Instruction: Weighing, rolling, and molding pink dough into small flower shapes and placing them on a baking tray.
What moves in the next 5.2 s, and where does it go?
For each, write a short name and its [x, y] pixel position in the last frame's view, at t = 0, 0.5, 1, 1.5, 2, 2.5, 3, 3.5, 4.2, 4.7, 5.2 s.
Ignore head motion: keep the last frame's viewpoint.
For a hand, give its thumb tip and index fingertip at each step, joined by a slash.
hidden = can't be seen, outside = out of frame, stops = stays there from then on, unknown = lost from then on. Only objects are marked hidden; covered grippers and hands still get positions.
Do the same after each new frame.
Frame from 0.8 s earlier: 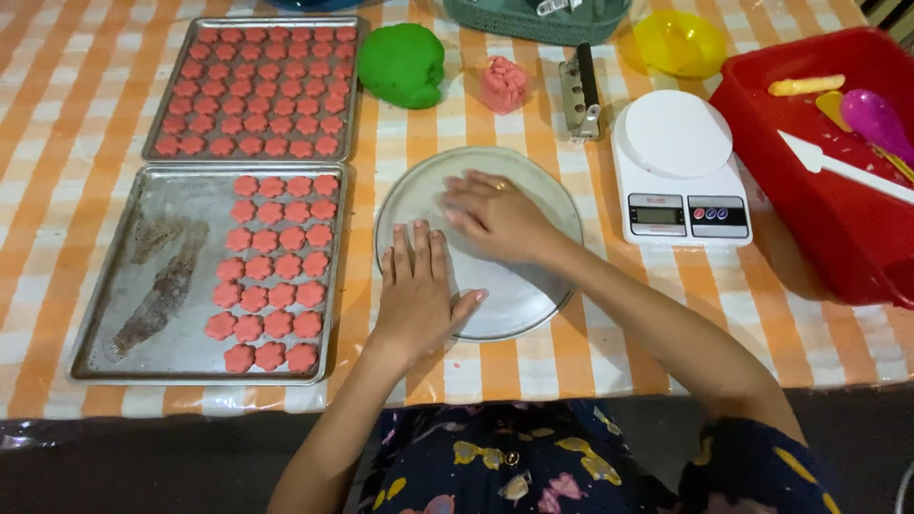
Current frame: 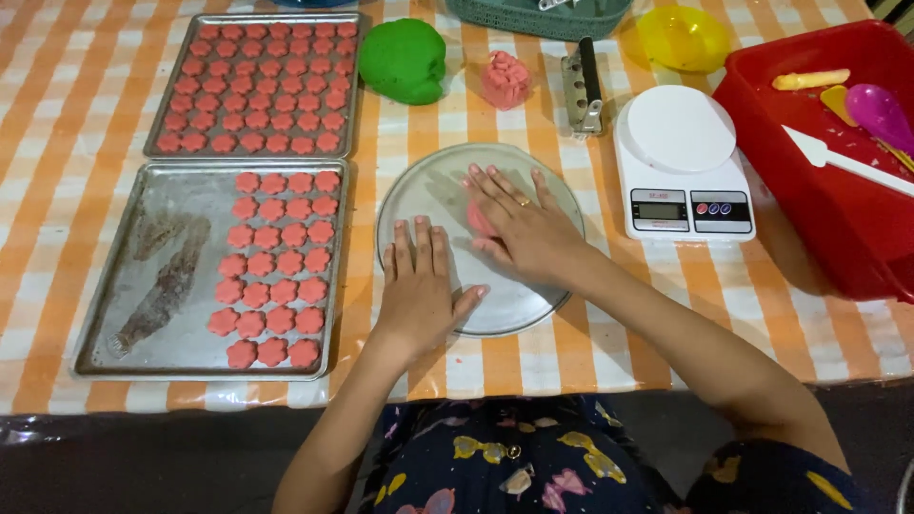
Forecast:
smooth pink dough ball: [487, 217] [484, 216] [481, 214] [512, 201] [528, 223] hidden hidden hidden hidden hidden [498, 207]
right hand: [471, 236]/[460, 183] [424, 253]/[412, 207] [398, 187]/[399, 148] [470, 158]/[472, 119] [497, 196]/[503, 154] [475, 237]/[473, 184] [417, 255]/[413, 204] [407, 233]/[402, 183] [448, 242]/[437, 194] [402, 242]/[388, 189] [462, 175]/[457, 139]

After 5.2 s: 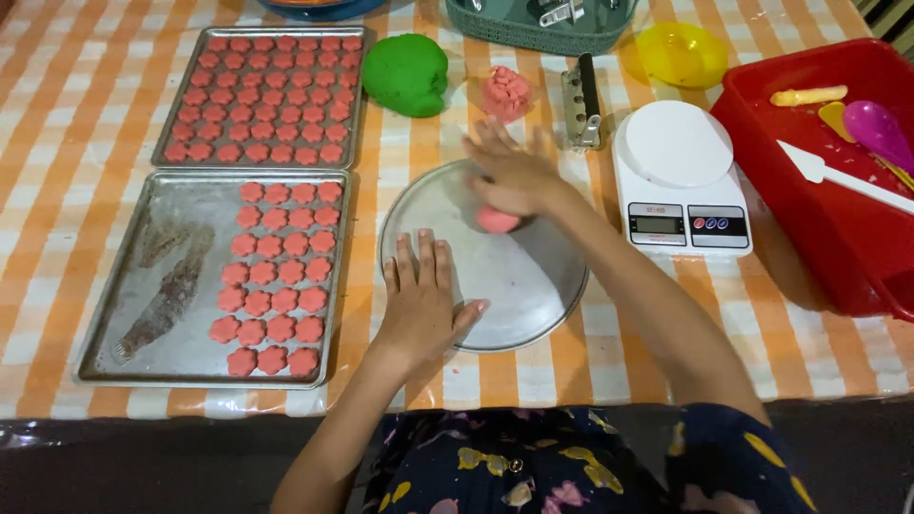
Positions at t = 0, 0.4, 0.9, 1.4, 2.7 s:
smooth pink dough ball: [498, 216] [496, 223] [493, 232] [490, 242] [490, 242]
left hand: [484, 300]/[440, 247] [487, 299]/[440, 245] [487, 302]/[440, 246] [485, 298]/[440, 239] [469, 260]/[447, 200]
right hand: [463, 183]/[459, 148] [433, 231]/[426, 206] [453, 230]/[443, 182] [806, 190]/[817, 191] [638, 245]/[631, 226]

